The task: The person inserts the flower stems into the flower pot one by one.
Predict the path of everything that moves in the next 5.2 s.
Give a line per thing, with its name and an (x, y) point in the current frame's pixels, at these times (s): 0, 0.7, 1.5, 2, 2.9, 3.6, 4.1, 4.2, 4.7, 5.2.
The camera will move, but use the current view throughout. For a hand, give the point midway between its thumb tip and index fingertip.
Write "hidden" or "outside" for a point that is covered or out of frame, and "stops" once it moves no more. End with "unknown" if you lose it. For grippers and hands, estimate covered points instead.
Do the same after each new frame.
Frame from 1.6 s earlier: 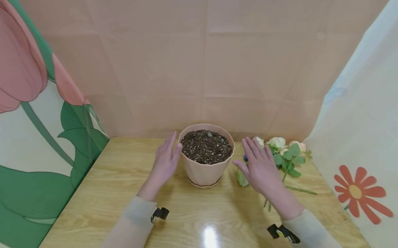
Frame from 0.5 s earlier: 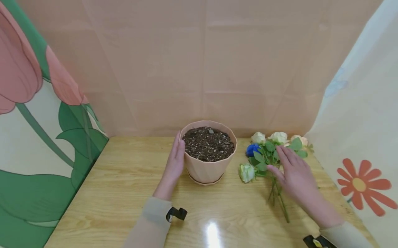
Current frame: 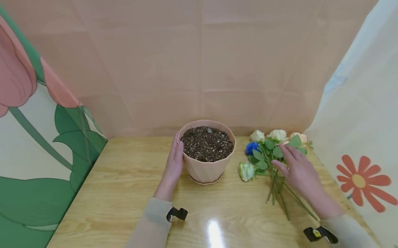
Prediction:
cream rose with pink center: (275, 157) (275, 157) (275, 157) (274, 157) (274, 157) (274, 150) (273, 141) (272, 138) (265, 124) (258, 106)
right hand: (284, 152) (282, 156) (282, 162) (280, 166) (280, 166) (282, 159) (280, 151) (279, 149) (272, 139) (264, 124)

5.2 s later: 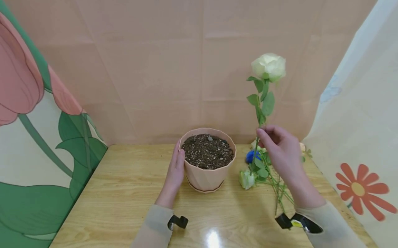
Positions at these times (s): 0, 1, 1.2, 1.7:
cream rose with pink center: (261, 114) (235, 95) (227, 94) (213, 97)
right hand: (264, 131) (237, 114) (230, 113) (216, 115)

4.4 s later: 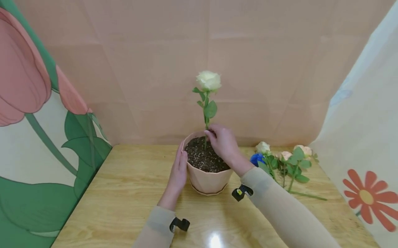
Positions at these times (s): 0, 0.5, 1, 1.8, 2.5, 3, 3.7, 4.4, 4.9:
right hand: (213, 134) (212, 133) (210, 134) (208, 134) (209, 135) (208, 133) (214, 131) (241, 134) (263, 145)

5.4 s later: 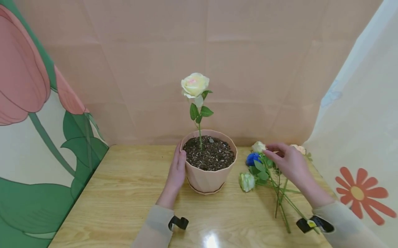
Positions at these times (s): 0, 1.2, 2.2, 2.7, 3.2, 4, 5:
cream rose with broad leaves: (270, 173) (270, 173) (270, 173) (271, 175) (273, 174) (274, 161) (269, 128)
right hand: (272, 149) (279, 169) (275, 175) (276, 176) (280, 177) (281, 165) (275, 138)

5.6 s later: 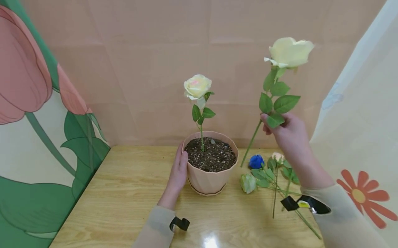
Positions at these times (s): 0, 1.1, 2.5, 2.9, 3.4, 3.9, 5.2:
cream rose with broad leaves: (269, 101) (230, 94) (221, 103) (218, 106) (221, 106) (221, 107) (218, 108)
right hand: (268, 117) (232, 107) (225, 120) (222, 124) (224, 126) (223, 131) (220, 135)

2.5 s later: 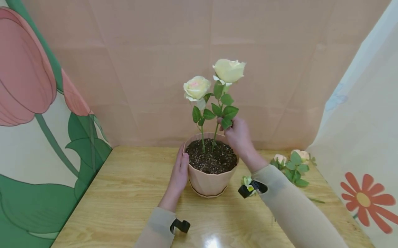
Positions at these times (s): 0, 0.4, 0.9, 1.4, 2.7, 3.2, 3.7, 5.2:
right hand: (226, 122) (223, 125) (224, 127) (223, 132) (221, 136) (221, 135) (222, 134) (262, 142)

